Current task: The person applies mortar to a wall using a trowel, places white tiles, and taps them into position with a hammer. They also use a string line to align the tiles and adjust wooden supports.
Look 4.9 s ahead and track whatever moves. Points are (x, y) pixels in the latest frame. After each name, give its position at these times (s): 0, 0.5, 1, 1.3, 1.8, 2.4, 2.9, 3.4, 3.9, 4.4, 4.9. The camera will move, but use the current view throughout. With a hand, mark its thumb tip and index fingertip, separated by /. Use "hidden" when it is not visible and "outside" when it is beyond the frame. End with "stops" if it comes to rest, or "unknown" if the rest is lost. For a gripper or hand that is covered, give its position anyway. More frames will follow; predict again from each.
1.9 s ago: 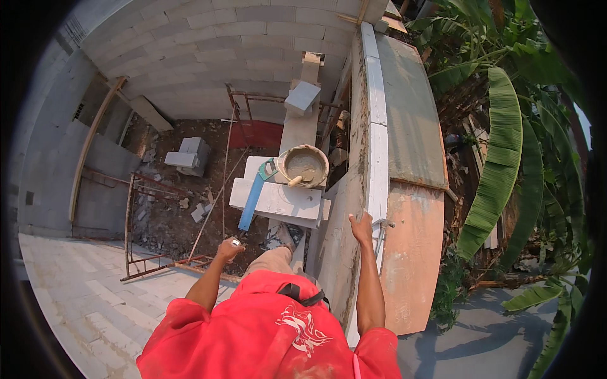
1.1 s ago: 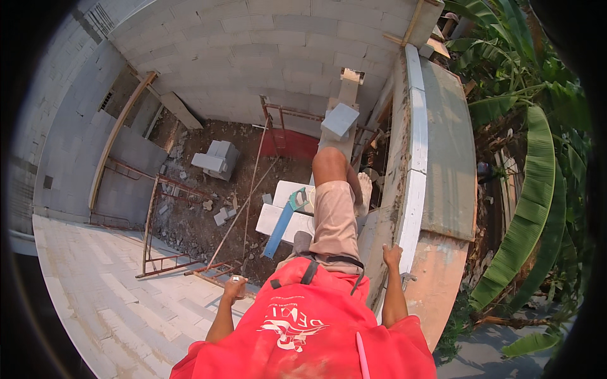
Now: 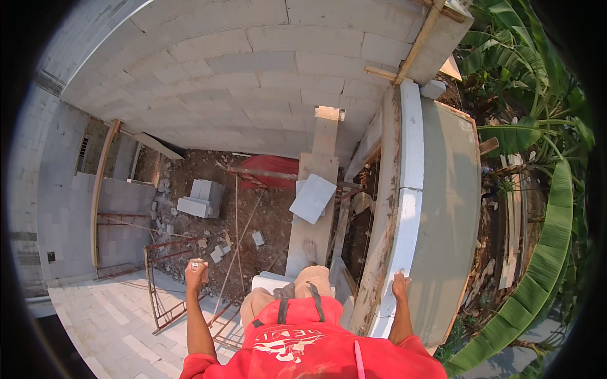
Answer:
small orange tape measure: (196, 265) (215, 277) (274, 132) (322, 109) (323, 141) (320, 147) (321, 145) stops
thin string line: hidden hidden hidden hidden hidden hidden hidden hidden hidden (406, 90) (413, 79)
left hand: (206, 263)/(202, 261) (222, 272)/(220, 276) (278, 129)/(278, 129) (321, 117)/(320, 114) (323, 147)/(322, 141) (318, 155)/(316, 144) (356, 121)/(356, 119) (398, 82)/(398, 87) (393, 74)/(391, 76) (392, 74)/(389, 78) (394, 71)/(394, 72)
right hand: (397, 272)/(402, 270) (402, 271)/(401, 272) (399, 281)/(396, 288) (417, 226)/(416, 238) (336, 187)/(334, 189) (326, 197)/(325, 200) (390, 112)/(392, 112) (400, 90)/(402, 87) (409, 86)/(410, 81) (406, 91)/(407, 90) (404, 94)/(406, 93)

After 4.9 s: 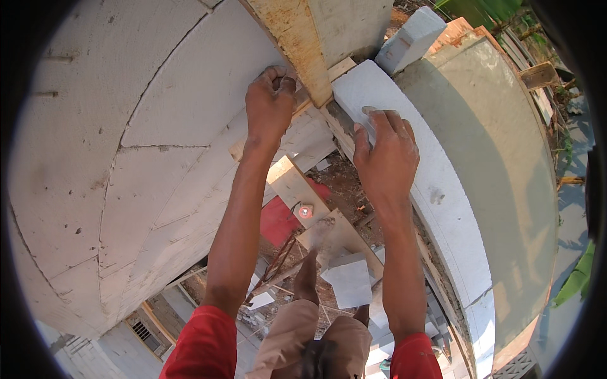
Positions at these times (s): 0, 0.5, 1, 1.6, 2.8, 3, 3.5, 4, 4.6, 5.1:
thin string line: (360, 79) (356, 30) (303, 87) (254, 154) (264, 122) (276, 125) (396, 158) hidden hidden hidden
left hand: (289, 80)/(293, 79) (246, 18)/(256, 15) (198, 26)/(201, 44) (187, 26)/(197, 7) (182, 28)/(189, 23) (191, 39)/(199, 38) (230, 47)/(238, 57) (261, 59)/(265, 51) (290, 44)/(289, 67) (291, 7)/(313, 29)
right hand: (367, 128)/(368, 119) (390, 63)/(399, 60) (300, 245)/(306, 236) (277, 106)/(303, 84) (303, 38)/(320, 32) (292, 49)/(312, 43) (382, 126)/(369, 119) (289, 141)/(292, 121) (434, 8)/(438, 19) outside

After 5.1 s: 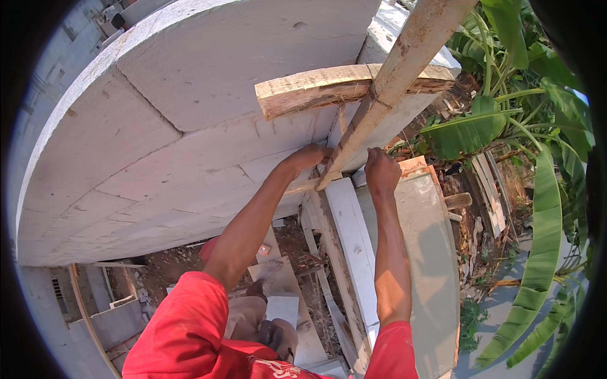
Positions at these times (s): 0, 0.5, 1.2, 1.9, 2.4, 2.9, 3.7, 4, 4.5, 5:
thin string line: hidden (329, 141) (321, 143) (330, 177) (325, 165) hidden hidden hidden hidden hidden
left hand: (333, 151)/(334, 160) (343, 158)/(349, 164) (325, 158)/(332, 155) (326, 181)/(331, 178) (338, 174)/(335, 158) (329, 169)/(325, 154) (312, 157)/(316, 145) (313, 149)/(308, 139) (309, 164)/(298, 155) (372, 275)/(372, 264)
right hand: (372, 150)/(373, 155) (369, 148)/(370, 150) (374, 141)/(348, 146) (340, 185)/(341, 182) (352, 169)/(354, 164) (341, 172)/(351, 168) (319, 171)/(343, 162) (330, 179)/(357, 166) unknown

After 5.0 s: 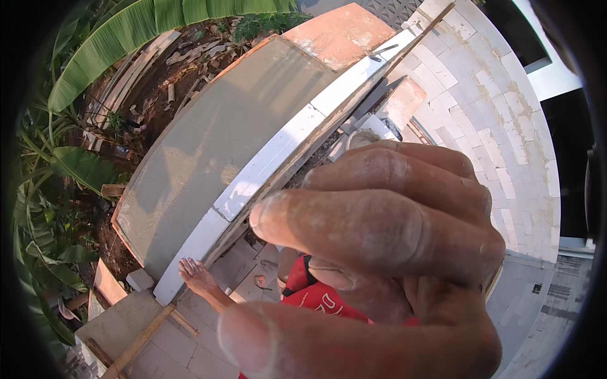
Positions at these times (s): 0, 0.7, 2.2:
left hand: (179, 271)/(179, 261) (217, 263)/(220, 257) (252, 257)/(252, 257)
right hand: (329, 253)/(310, 226) (353, 211)/(353, 204) (393, 216)/(394, 212)

